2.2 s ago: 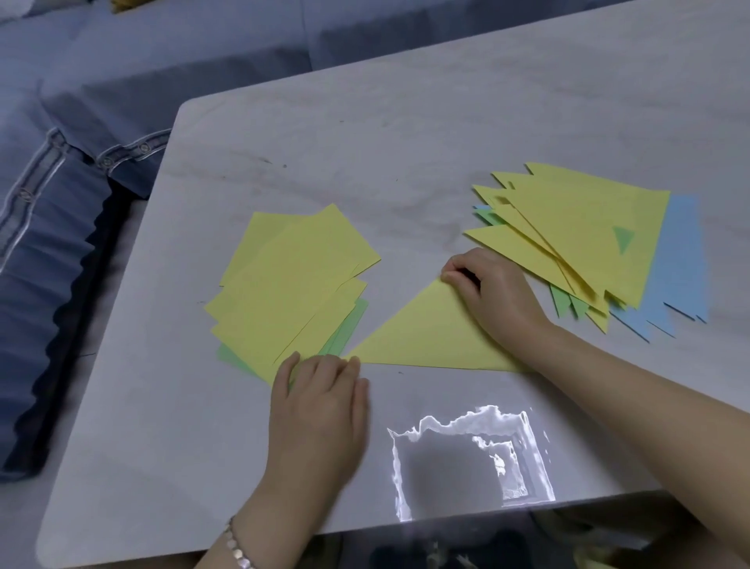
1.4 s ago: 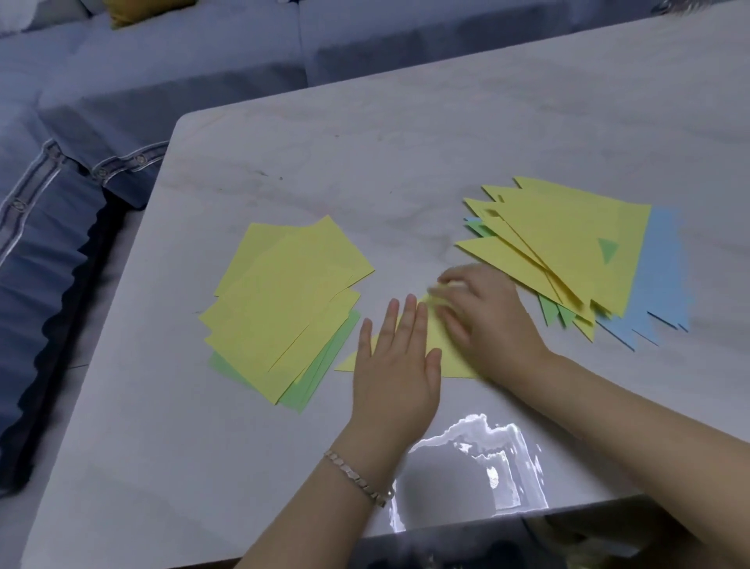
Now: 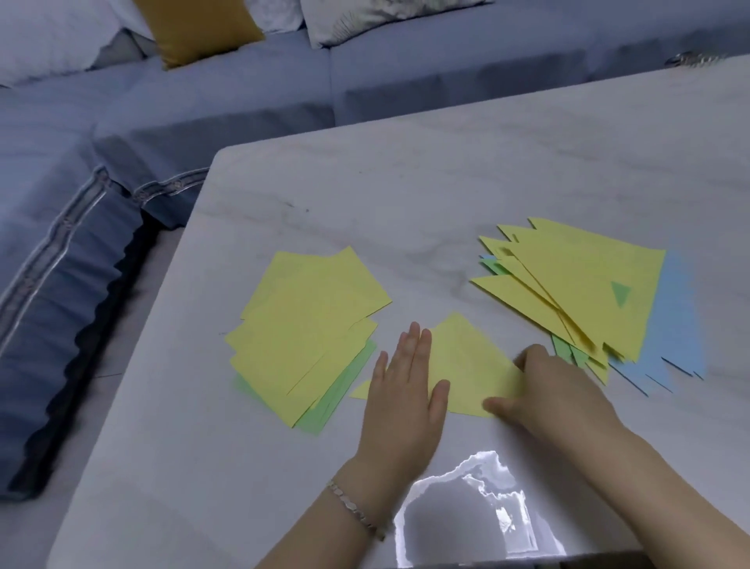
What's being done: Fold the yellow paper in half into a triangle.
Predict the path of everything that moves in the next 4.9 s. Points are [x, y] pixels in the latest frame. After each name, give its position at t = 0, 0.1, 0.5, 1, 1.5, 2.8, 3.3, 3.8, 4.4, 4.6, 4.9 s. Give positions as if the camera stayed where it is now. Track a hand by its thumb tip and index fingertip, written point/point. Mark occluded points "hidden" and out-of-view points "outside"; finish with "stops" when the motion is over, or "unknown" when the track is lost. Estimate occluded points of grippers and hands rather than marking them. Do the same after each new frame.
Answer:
yellow paper sheet: [463, 370] [461, 372] [564, 270] [553, 266] stops
yellow paper sheet: hidden hidden [320, 316] [319, 330] [407, 341] [467, 390] [468, 393] [468, 391] [451, 377] [460, 385] [438, 373]
left hand: [446, 379]/[427, 325] [426, 366]/[404, 312] [345, 328]/[308, 294] [341, 345]/[324, 306] [380, 352]/[391, 338] [463, 353]/[467, 331] [459, 356]/[464, 333] [459, 350]/[466, 332] [436, 344]/[428, 312] [443, 383]/[450, 357] [455, 431]/[460, 406]
right hand: [480, 394]/[515, 375] [486, 389]/[521, 389] [573, 307]/[640, 267] [452, 366]/[435, 361] [436, 356]/[428, 307] [463, 357]/[477, 333] [461, 357]/[467, 336] [465, 348]/[469, 333] [444, 325]/[441, 332] [442, 332]/[440, 338] [443, 337]/[446, 345]

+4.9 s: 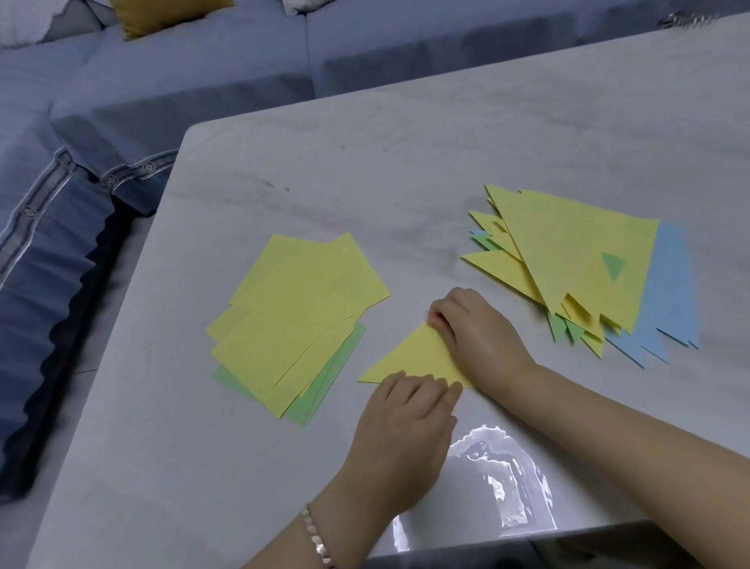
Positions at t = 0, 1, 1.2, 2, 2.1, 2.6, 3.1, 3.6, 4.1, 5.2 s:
yellow paper sheet: [431, 355] [439, 360] [441, 363] [435, 345] [436, 342] [550, 241] [561, 255] stops
yellow paper sheet: [291, 284] [291, 284] [291, 284] [291, 284] [292, 278] [302, 276] [410, 304] [403, 383] [451, 393] [466, 393]
left hand: [450, 414]/[455, 388] [370, 388]/[369, 399] [373, 388]/[373, 396] [331, 305]/[298, 279] [317, 302]/[300, 294] [293, 319]/[312, 304] [364, 323]/[387, 308] [383, 343]/[381, 325] [436, 349]/[453, 333] [448, 345]/[460, 326]
right hand: [435, 318]/[438, 325] [485, 422]/[474, 403] [526, 410]/[523, 415] [435, 380]/[462, 313] [436, 369]/[456, 309] [555, 268]/[565, 239] [473, 340]/[453, 313] [466, 390]/[451, 398] [448, 354]/[461, 360] [453, 339]/[450, 324]

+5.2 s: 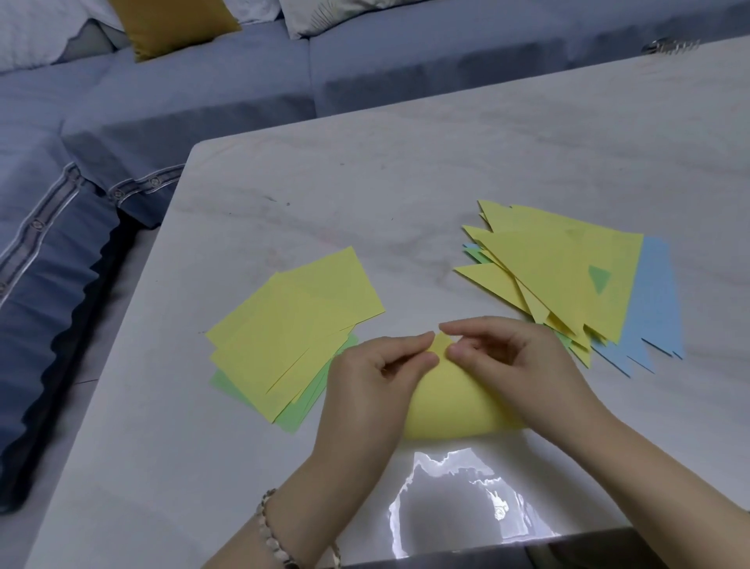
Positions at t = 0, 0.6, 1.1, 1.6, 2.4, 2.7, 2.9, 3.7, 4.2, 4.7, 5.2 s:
yellow paper sheet: [451, 397] [424, 351] [425, 363] [433, 361] [445, 358] [444, 356] [435, 358] [504, 261] stops
yellow paper sheet: [328, 293] [328, 293] [328, 293] [328, 293] [328, 293] [328, 293] [328, 293] [333, 280] [429, 335] [443, 413] [423, 382]
left hand: [437, 352]/[447, 333] [452, 393]/[454, 374] [380, 404]/[391, 383] [443, 384]/[432, 365] [445, 396]/[430, 363] [437, 401]/[428, 363] [346, 351]/[330, 317] [343, 303]/[341, 279] [389, 319]/[391, 301] [401, 334]/[384, 327] [409, 338]/[408, 335]
right hand: [441, 347]/[438, 331] [433, 321]/[435, 321] [435, 318]/[433, 318] [434, 324]/[436, 324] [525, 405]/[525, 410] [451, 372]/[479, 331] [450, 373]/[477, 354] [462, 337]/[453, 323] [459, 342]/[434, 334] [461, 391]/[434, 391] [451, 407]/[432, 405]

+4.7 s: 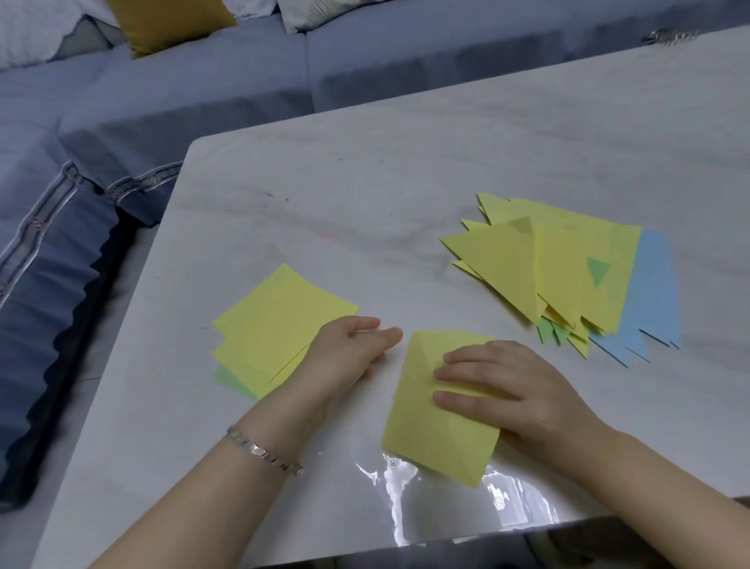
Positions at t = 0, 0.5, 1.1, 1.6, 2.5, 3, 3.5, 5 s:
yellow paper sheet: [443, 402] [422, 373] [442, 378] [448, 383] [437, 349] [445, 346] [448, 347] [534, 254]
yellow paper sheet: [281, 319] [281, 319] [281, 319] [281, 319] [281, 319] [281, 319] [281, 319] [361, 299]
left hand: [401, 327]/[384, 321] [409, 331]/[408, 328] [437, 344]/[441, 319] [433, 342]/[442, 322] [389, 381]/[392, 361] [383, 370]/[382, 372] [382, 371]/[382, 377] [348, 327]/[362, 311]
right hand: [460, 383]/[433, 382] [450, 397]/[432, 396] [441, 349]/[452, 328] [444, 335]/[440, 319] [446, 315]/[445, 314] [472, 404]/[471, 384] [469, 346]/[489, 311] [553, 282]/[555, 265]

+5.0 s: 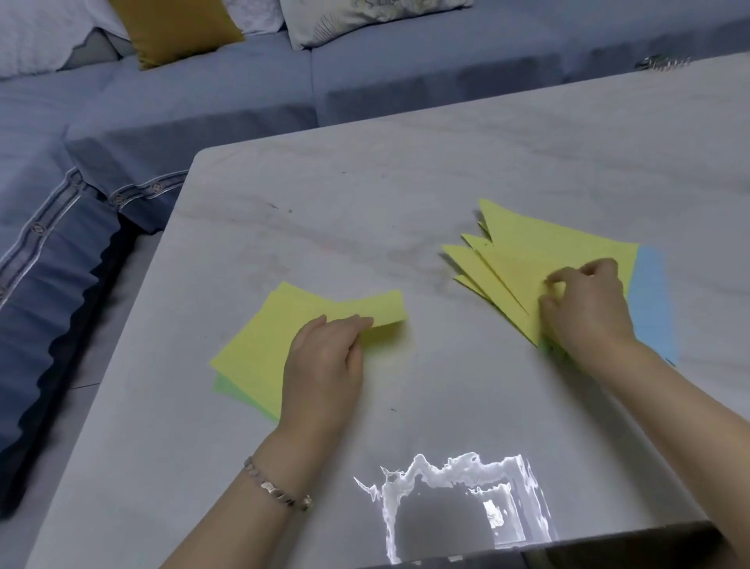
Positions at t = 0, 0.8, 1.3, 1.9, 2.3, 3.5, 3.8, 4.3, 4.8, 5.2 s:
yellow paper sheet: [363, 311] [418, 361] [435, 369] [452, 373] [457, 378] [435, 363] [436, 361] [436, 359] [481, 311] [526, 270]
yellow paper sheet: [267, 346] [267, 346] [267, 346] [267, 346] [267, 346] [267, 346] [267, 346] [267, 346] [267, 346] [279, 330]
left hand: [349, 339]/[364, 323] [397, 334]/[382, 324] [423, 343]/[435, 352] [437, 336]/[445, 318] [435, 340]/[442, 324] [390, 392]/[387, 375] [383, 383]/[360, 377] [528, 447]/[508, 413] [385, 370]/[387, 333] [325, 341]/[296, 315]
right hand: [551, 297]/[553, 281] [462, 361]/[447, 365] [446, 340]/[453, 352] [450, 334]/[453, 321] [447, 335]/[448, 325] [442, 323]/[437, 325] [443, 321]/[437, 322] [442, 318]/[436, 321] [490, 273]/[482, 267] [530, 289]/[551, 277]

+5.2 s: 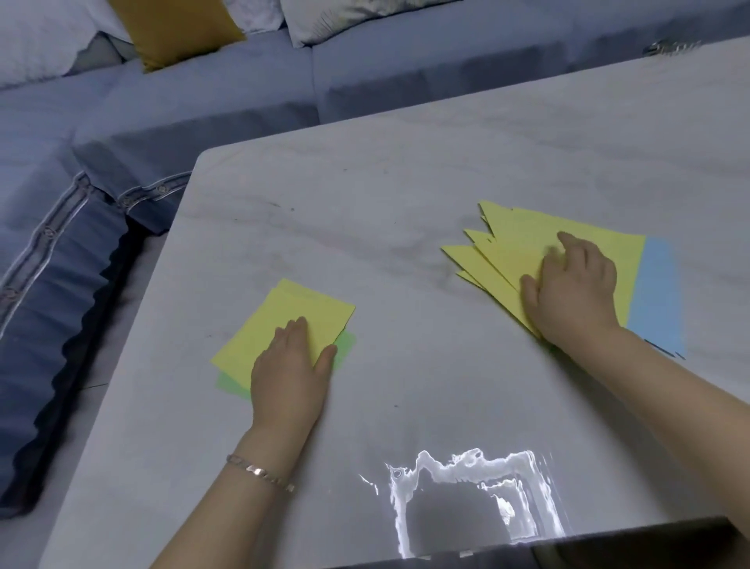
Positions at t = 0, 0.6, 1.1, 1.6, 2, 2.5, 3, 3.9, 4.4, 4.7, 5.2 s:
yellow paper sheet: [281, 328] [372, 323] [414, 350] [415, 357] [451, 382] [456, 372] [456, 371] [429, 350] [426, 351] [432, 345] [446, 354]
yellow paper sheet: hidden [324, 329] [293, 323] [303, 306] stops
left hand: [328, 339]/[299, 313] [349, 349]/[346, 355] [317, 358]/[327, 346] [389, 324]/[382, 321] [447, 337]/[463, 355] [447, 333]/[454, 313] [442, 333]/[450, 314] [450, 411]/[454, 377] [381, 365]/[373, 377] [406, 384]/[388, 363] [404, 376]/[388, 361]
right hand: [535, 283]/[556, 271] [415, 356]/[404, 315] [473, 355]/[452, 349] [475, 366]/[456, 367] [457, 338]/[459, 340] [454, 326]/[455, 317] [447, 324]/[447, 312] [444, 314]/[438, 317] [456, 327]/[439, 304] [445, 392]/[433, 378] [517, 374]/[531, 400]

